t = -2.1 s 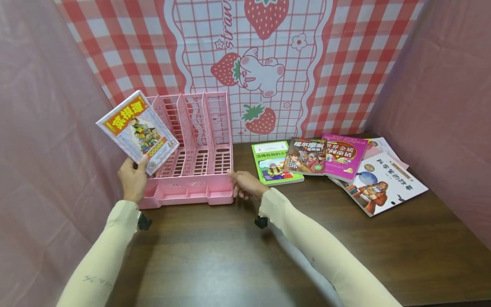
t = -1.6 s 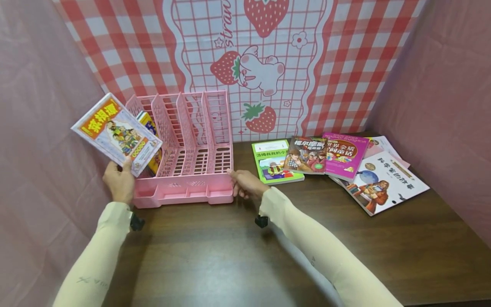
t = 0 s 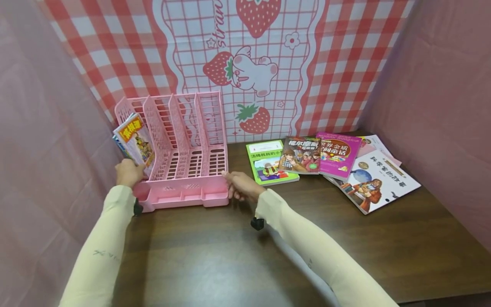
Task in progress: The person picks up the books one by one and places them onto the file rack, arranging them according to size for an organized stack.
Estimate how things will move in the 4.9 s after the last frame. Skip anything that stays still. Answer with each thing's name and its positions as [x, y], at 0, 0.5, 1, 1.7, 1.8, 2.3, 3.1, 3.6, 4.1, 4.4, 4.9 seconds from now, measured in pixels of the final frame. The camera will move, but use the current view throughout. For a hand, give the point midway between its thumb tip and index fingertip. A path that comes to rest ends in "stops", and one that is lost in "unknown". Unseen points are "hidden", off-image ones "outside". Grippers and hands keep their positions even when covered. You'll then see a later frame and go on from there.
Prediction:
dark brown illustrated book: [300, 155] [300, 155] [300, 155] [300, 155] [300, 155] [300, 155] [304, 158] [311, 151] [298, 140] [286, 140] [271, 150]
left hand: [146, 167] [148, 169] [151, 165] [203, 156] [214, 158] [241, 168] [245, 170] [246, 171] [248, 170] [252, 170] [260, 176]
right hand: [229, 179] [230, 179] [242, 176] [288, 164] [296, 164] [322, 169] [326, 169] [332, 165] [321, 161] [309, 161] [297, 168]

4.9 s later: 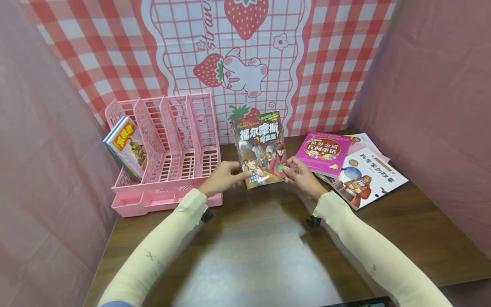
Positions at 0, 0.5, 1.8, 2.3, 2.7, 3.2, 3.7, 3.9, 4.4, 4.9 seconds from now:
dark brown illustrated book: [261, 149] [254, 149] [207, 124] [198, 126] [180, 125] [157, 125] [136, 130] [126, 131] [105, 136] [104, 142]
left hand: [253, 175] [247, 175] [211, 157] [203, 155] [189, 154] [171, 157] [152, 159] [144, 160] [125, 163] [122, 167]
right hand: [289, 167] [280, 168] [223, 178] stops

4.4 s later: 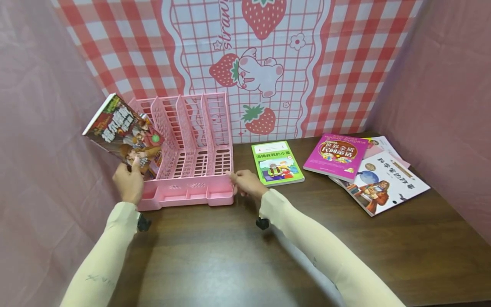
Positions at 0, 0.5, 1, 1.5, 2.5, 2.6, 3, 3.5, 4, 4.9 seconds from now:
dark brown illustrated book: [124, 134] [123, 139] [143, 142] [144, 141] [148, 142] stops
magenta book: [336, 155] [336, 155] [336, 155] [336, 155] [336, 155] [336, 155] [336, 155] [336, 155] [335, 155] [335, 140]
left hand: [141, 160] [139, 164] [153, 166] [151, 162] [187, 153] [201, 154] [236, 165] [248, 168] stops
right hand: [234, 178] [234, 178] [234, 179] [234, 179] [253, 175] [260, 172] [292, 164] [349, 161] [355, 169] [355, 160]

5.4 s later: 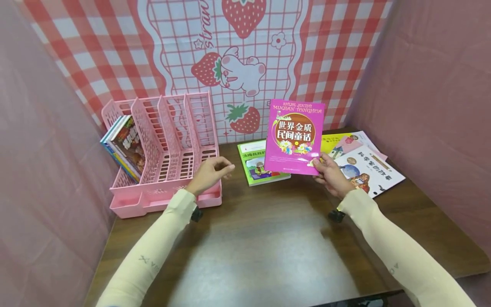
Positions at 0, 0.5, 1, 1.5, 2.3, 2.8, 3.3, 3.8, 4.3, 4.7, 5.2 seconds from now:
magenta book: [295, 137] [270, 145] [257, 150] [247, 142] [211, 125] [196, 124] [180, 126] [160, 126] [135, 127] [119, 131] [111, 132]
left hand: [239, 168] [248, 172] [247, 173] [240, 161] [212, 151] [199, 150] [185, 151] [168, 152] [150, 157] [138, 160] [131, 161]
right hand: [316, 157] [296, 164] [284, 166] [272, 172] [229, 177] [224, 178] stops

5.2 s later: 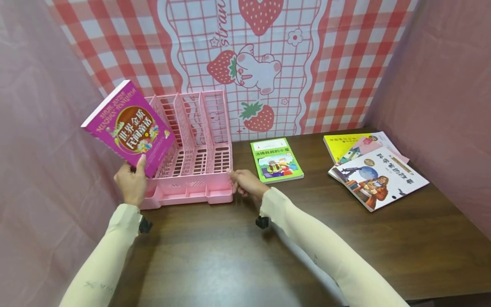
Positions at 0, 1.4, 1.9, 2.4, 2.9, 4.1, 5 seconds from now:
magenta book: [130, 129] [163, 139] [166, 139] [164, 140] [169, 142] stops
green book: [276, 159] [276, 159] [276, 159] [276, 159] [276, 159] [293, 162] [301, 144]
left hand: [148, 157] [171, 152] [169, 152] [167, 156] [209, 157] [244, 163] [245, 164]
right hand: [233, 177] [233, 177] [234, 177] [244, 176] [295, 164] [321, 169] [325, 160]

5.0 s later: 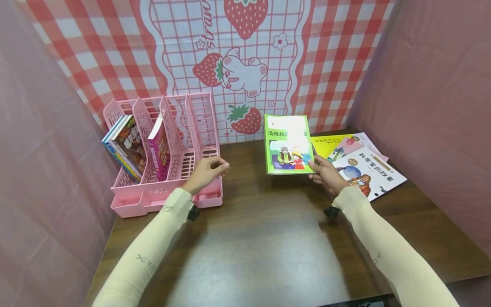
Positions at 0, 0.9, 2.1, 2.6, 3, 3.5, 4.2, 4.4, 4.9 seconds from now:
green book: [288, 145] [262, 150] [209, 127] [183, 129] [155, 130] [126, 135] [130, 133] [127, 133] [132, 134]
left hand: [234, 166] [254, 168] [210, 149] [185, 150] [163, 152] [138, 156] [137, 157] [135, 157] [145, 157]
right hand: [311, 160] [289, 166] [233, 179] [223, 178] stops

